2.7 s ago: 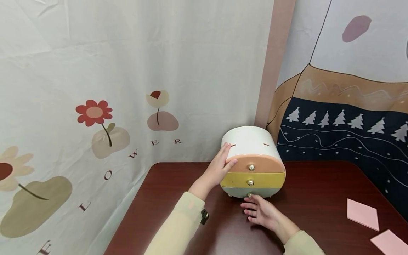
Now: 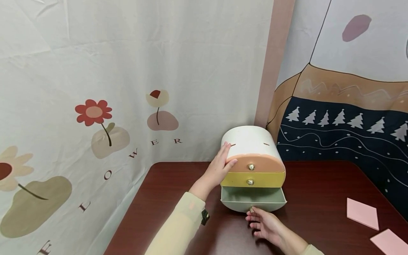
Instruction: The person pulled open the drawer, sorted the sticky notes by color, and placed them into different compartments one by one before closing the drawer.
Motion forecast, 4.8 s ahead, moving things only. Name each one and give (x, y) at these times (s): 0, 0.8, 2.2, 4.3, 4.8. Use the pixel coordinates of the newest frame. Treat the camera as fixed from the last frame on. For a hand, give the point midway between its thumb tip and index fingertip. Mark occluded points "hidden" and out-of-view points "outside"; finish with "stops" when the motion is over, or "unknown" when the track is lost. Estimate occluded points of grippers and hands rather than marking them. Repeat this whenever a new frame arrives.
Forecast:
right hand: (243, 212) (243, 215) (289, 221) unknown

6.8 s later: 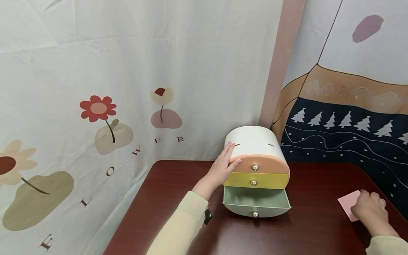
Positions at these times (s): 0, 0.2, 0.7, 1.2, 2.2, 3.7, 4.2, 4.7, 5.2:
pink sticky note pad: hidden (349, 204) (343, 201) (340, 201) (326, 195) (301, 194) (295, 197) (274, 201) (264, 199)

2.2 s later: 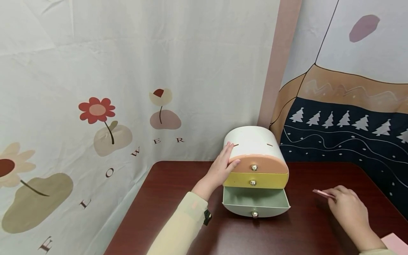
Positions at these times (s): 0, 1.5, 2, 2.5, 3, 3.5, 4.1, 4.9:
pink sticky note pad: (325, 194) (300, 194) (294, 196) (273, 201) (263, 199) (261, 198) stops
right hand: (324, 197) (301, 199) (295, 202) (273, 203) (262, 202) (260, 200) stops

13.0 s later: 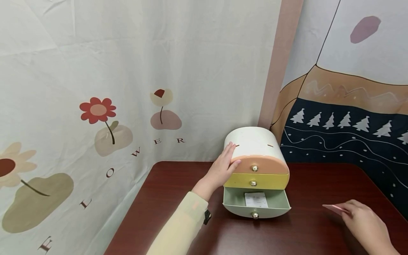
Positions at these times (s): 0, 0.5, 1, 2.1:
pink sticky note pad: (336, 209) (325, 202) (314, 198) (289, 199)
right hand: (338, 212) (326, 208) (317, 206) (291, 205)

